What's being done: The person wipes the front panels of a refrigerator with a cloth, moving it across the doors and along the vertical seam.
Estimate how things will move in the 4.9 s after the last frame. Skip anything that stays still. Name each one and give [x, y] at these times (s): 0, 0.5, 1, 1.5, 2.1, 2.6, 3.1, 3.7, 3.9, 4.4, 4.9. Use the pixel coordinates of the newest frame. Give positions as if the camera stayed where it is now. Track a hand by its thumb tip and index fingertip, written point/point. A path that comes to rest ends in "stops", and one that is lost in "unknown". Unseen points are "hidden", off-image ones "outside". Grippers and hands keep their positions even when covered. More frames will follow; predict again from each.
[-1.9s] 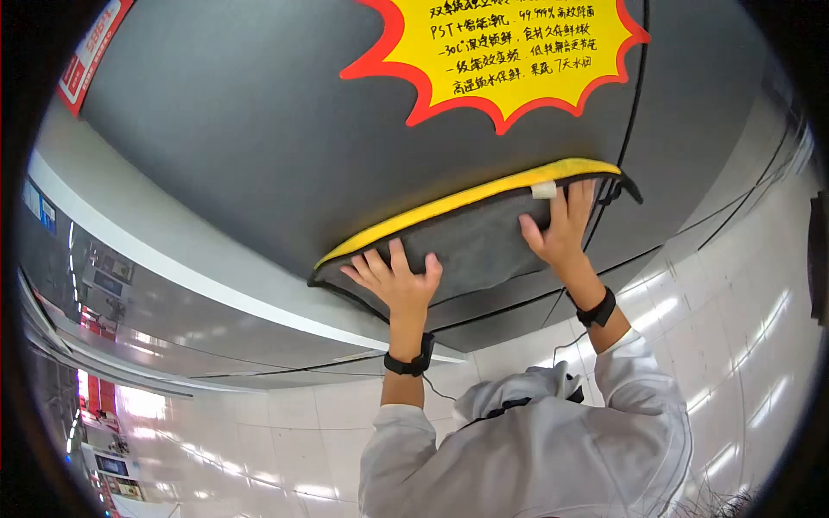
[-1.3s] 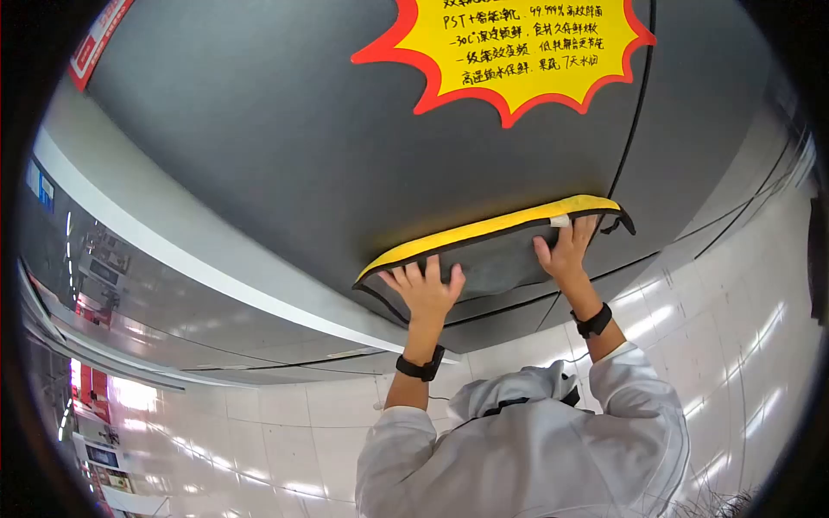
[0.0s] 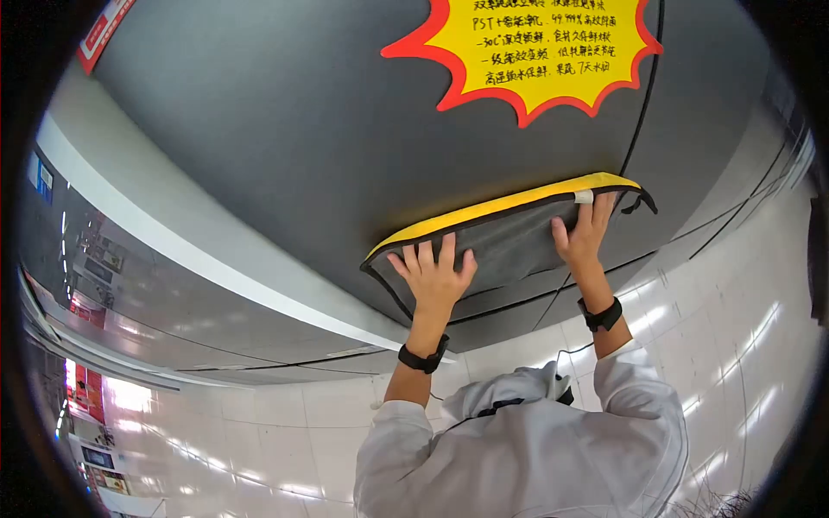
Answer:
gray and yellow cleaning cloth: [509, 237] [467, 240] [513, 230] [500, 230] [472, 231] [495, 217] [494, 195] [496, 206] [498, 206] [508, 203] [516, 197]
left hand: [467, 254]/[446, 232] [425, 255]/[397, 240] [478, 245]/[467, 228] [464, 247]/[448, 229] [434, 247]/[406, 229] [462, 236]/[439, 213] [460, 216]/[440, 197] [454, 224]/[435, 204] [457, 223]/[439, 202] [463, 223]/[437, 204] [465, 217]/[437, 203]
right hand: [553, 217]/[585, 188] [505, 228]/[533, 198] [553, 209]/[587, 182] [540, 211]/[571, 182] [507, 218]/[537, 188] [538, 196]/[567, 163] [536, 171]/[563, 139] [537, 186]/[561, 154] [538, 189]/[563, 158] [539, 190]/[560, 165] [547, 188]/[560, 160]

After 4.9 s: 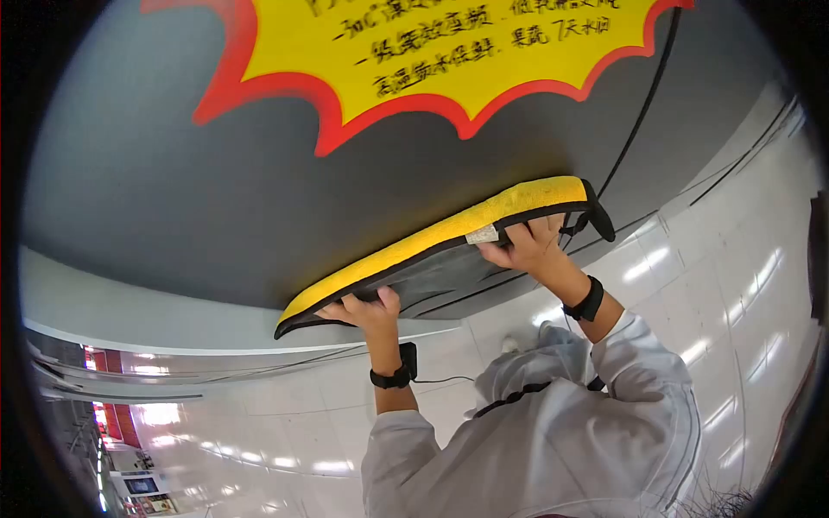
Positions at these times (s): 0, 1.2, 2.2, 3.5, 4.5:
gray and yellow cleaning cloth: [438, 262] [416, 256] [443, 268] [421, 250] [407, 275]
left hand: [381, 285]/[343, 279] [374, 277]/[339, 267] [402, 285]/[374, 277] [374, 273]/[336, 262] [370, 291]/[342, 278]
right hand: [481, 241]/[497, 206] [478, 226]/[510, 192] [486, 247]/[508, 220] [486, 216]/[520, 180] [466, 246]/[491, 219]

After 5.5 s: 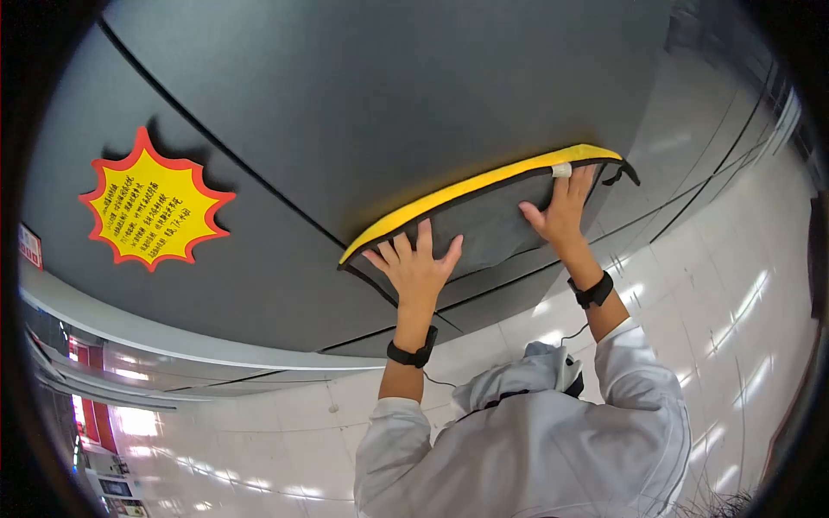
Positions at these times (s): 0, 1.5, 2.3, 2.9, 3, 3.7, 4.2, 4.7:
gray and yellow cleaning cloth: [487, 218] [502, 167] [500, 202] [502, 201] [501, 209] [498, 243] [496, 207] [498, 232]
left hand: [456, 241]/[421, 215] [456, 199]/[411, 172] [457, 225]/[426, 203] [458, 222]/[423, 205] [462, 229]/[425, 209] [461, 257]/[440, 248] [451, 224]/[423, 205] [460, 246]/[438, 232]
right hand: [518, 203]/[559, 159] [551, 151]/[586, 110] [545, 182]/[577, 144] [544, 183]/[575, 143] [541, 190]/[571, 152] [533, 223]/[558, 194] [541, 177]/[570, 141] [534, 210]/[558, 180]

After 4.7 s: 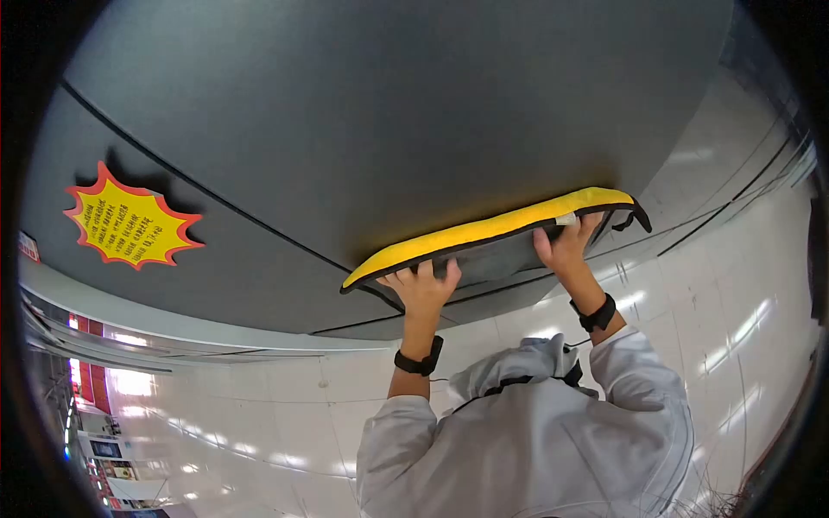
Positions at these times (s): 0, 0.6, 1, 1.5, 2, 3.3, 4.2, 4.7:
gray and yellow cleaning cloth: [492, 250] [471, 205] [403, 238] [369, 273] [440, 248] [633, 182] [670, 163] [732, 135]
left hand: [451, 258]/[428, 244] [410, 223]/[366, 199] [355, 256]/[305, 242] [334, 283]/[287, 270] [389, 260]/[343, 250] [594, 177]/[569, 154] [630, 183]/[623, 157] [709, 143]/[713, 114]
right hand: [536, 230]/[566, 202] [539, 167]/[589, 123] [457, 216]/[490, 183] [410, 256]/[426, 234] [482, 227]/[499, 205] [651, 151]/[667, 127] [683, 156]/[702, 135] [738, 135]/[750, 120]

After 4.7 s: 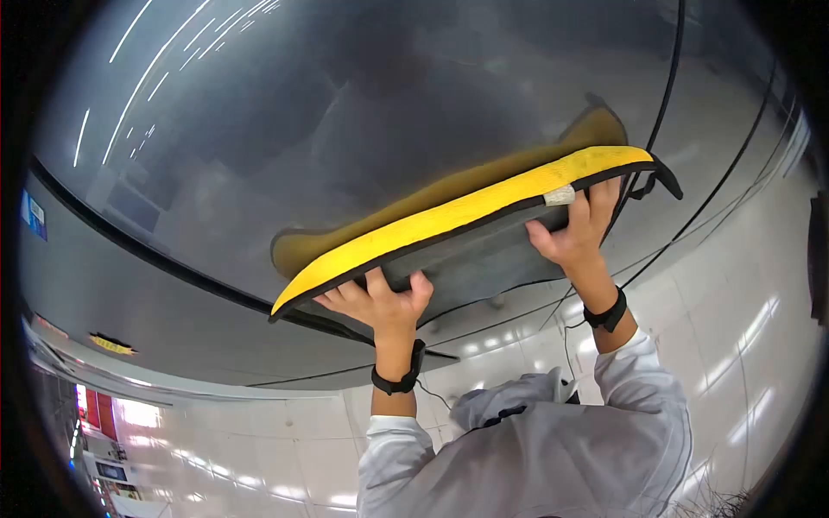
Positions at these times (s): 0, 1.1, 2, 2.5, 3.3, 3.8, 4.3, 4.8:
gray and yellow cleaning cloth: [473, 241] [462, 249] [492, 244] [472, 244] [436, 290] [407, 261] [413, 270] [432, 296]
left hand: [414, 270]/[362, 251] [411, 270]/[369, 249] [445, 264]/[412, 248] [430, 267]/[397, 249] [401, 305]/[373, 291] [369, 280]/[327, 263] [377, 287]/[345, 274] [396, 300]/[365, 288]
right hand: [526, 220]/[562, 180] [521, 221]/[563, 174] [544, 221]/[571, 183] [533, 217]/[572, 170] [483, 271]/[511, 238] [472, 233]/[509, 185] [471, 247]/[505, 203] [474, 269]/[492, 238]

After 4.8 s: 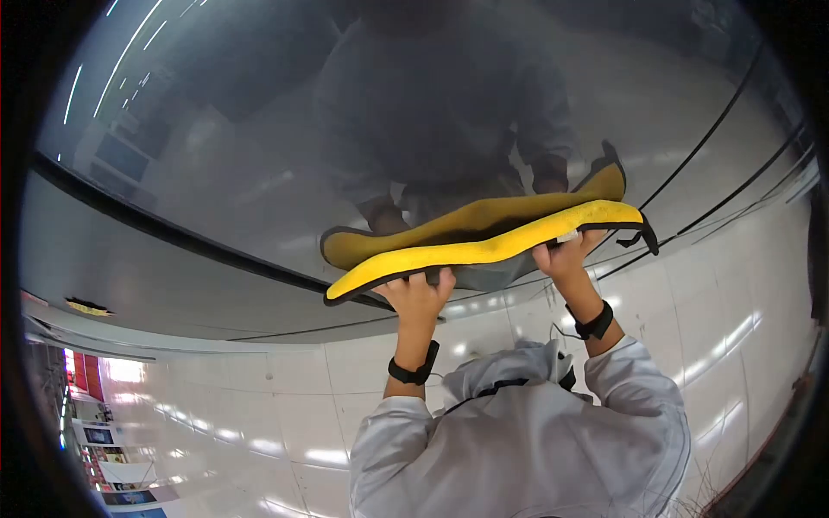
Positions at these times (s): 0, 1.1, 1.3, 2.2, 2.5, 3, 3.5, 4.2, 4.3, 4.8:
gray and yellow cleaning cloth: [490, 262] [501, 255] [501, 246] [510, 248] [546, 206] [543, 246] [583, 197] [508, 256] [512, 254] [517, 214]
left hand: [444, 263]/[415, 247] [453, 267]/[428, 253] [449, 261]/[424, 248] [455, 262]/[433, 250] [475, 227]/[439, 203] [491, 257]/[476, 247] [504, 215]/[475, 188] [456, 268]/[436, 257] [457, 265]/[436, 255] [442, 230]/[409, 213]
right hand: [534, 237]/[560, 208] [551, 238]/[587, 207] [556, 230]/[597, 199] [561, 231]/[600, 203] [611, 185]/[659, 158] [586, 231]/[617, 205] [639, 177]/[684, 148] [554, 239]/[581, 221] [558, 238]/[588, 218] [587, 191]/[632, 161]

